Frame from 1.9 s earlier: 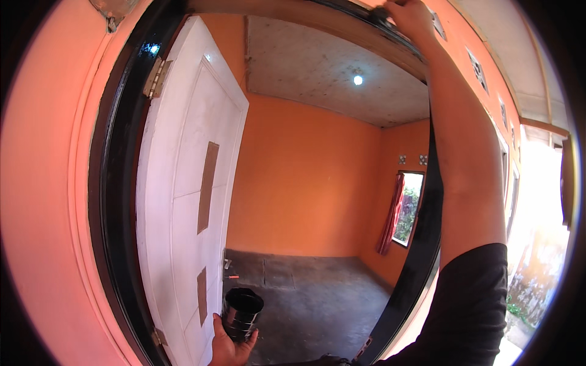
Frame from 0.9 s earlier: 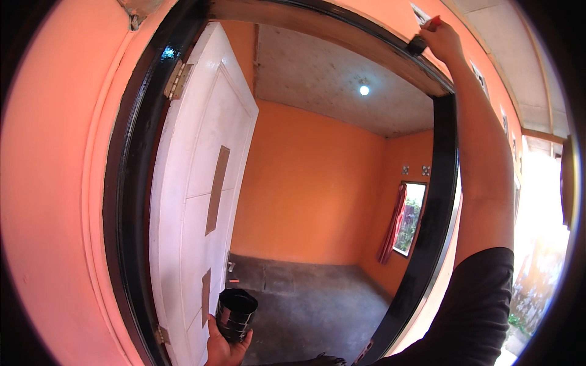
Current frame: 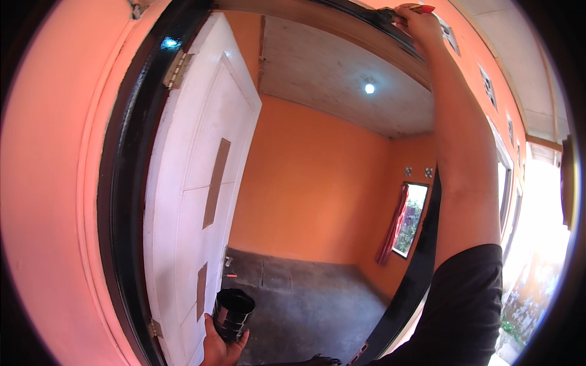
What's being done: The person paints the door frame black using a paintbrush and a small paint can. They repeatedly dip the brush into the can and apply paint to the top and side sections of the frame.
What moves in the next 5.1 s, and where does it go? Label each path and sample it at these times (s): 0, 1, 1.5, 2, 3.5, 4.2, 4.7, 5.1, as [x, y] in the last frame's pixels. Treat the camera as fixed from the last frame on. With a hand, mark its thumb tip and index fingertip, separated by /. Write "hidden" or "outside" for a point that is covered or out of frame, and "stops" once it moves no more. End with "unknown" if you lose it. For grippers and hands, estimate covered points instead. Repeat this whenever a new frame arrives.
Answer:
small black paint can: [233, 314] [254, 326] [260, 326] [260, 326] [272, 331] [280, 333] [277, 333] [272, 334]
red-tipped paintbrush: [404, 13] [416, 30] [462, 71] [416, 37] [453, 53] [474, 85] [461, 72] [469, 80]
left hand: [206, 315]/[226, 312] [228, 329]/[247, 327] [234, 328]/[253, 326] [233, 328]/[252, 327] [245, 334]/[263, 331] [254, 336]/[271, 334] [255, 338]/[267, 334] [246, 336]/[263, 333]
right hand: [399, 7]/[398, 9] [422, 22]/[424, 28] [457, 66]/[459, 67] [420, 30]/[423, 34] [456, 49]/[456, 51] [471, 83]/[473, 81] [459, 70]/[461, 71] [468, 76]/[469, 76]

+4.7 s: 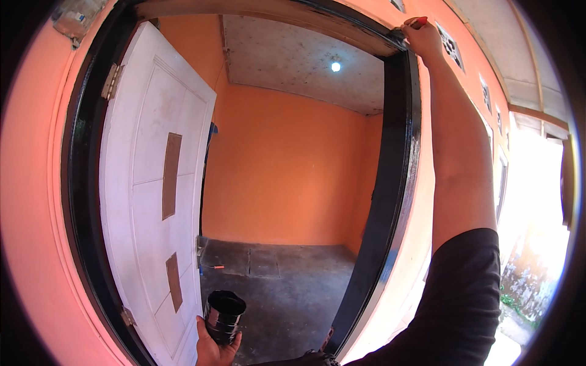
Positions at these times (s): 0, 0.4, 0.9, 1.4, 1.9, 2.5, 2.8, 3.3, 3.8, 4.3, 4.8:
small black paint can: [224, 317] [222, 317] [222, 317] [222, 317] [221, 315] [219, 318] [219, 317] [212, 314] [202, 308] [207, 312] [196, 310]
red-tipped paintbrush: [407, 29] [419, 36] [411, 34] [408, 29] [377, 9] [420, 38] [430, 43] [408, 28] outside [427, 41] outside
left hand: [202, 321]/[217, 317] [196, 319]/[213, 317] [200, 320]/[214, 318] [194, 318]/[212, 316] [194, 317]/[212, 316] [193, 319]/[212, 318] [192, 318]/[212, 316] [186, 316]/[205, 314] [179, 310]/[195, 308] [182, 313]/[200, 312] [173, 311]/[191, 309]
right hand: [404, 26]/[409, 29] [416, 31]/[419, 32] [410, 32]/[415, 36] [401, 25]/[406, 30] [383, 5]/[382, 6] [413, 34]/[413, 34] [428, 39]/[430, 38] [400, 25]/[405, 26] outside [421, 36]/[425, 37] outside

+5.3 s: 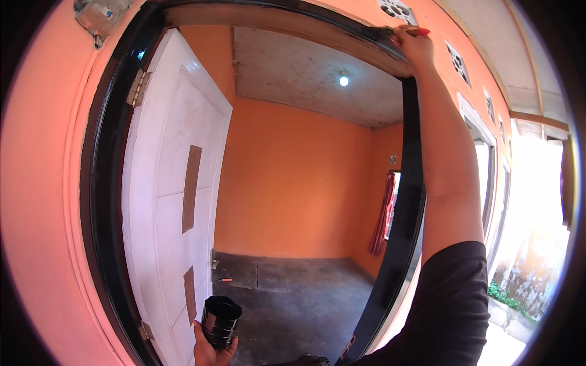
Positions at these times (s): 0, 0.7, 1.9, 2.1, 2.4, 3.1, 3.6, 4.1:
small black paint can: [221, 322] [213, 318] [205, 308] [201, 305] [201, 307] [222, 348] outside hidden
red-tipped paintbrush: [401, 32] [346, 4] outside outside outside [444, 113] outside outside
left hand: [196, 323]/[215, 321] [187, 319]/[206, 318] [181, 309]/[196, 308] [178, 308]/[193, 307] [178, 309]/[194, 308] [191, 351]/[218, 347] outside unknown
right hand: [395, 30]/[396, 30] [341, 3]/[347, 2] outside outside outside [449, 115]/[446, 115] outside outside

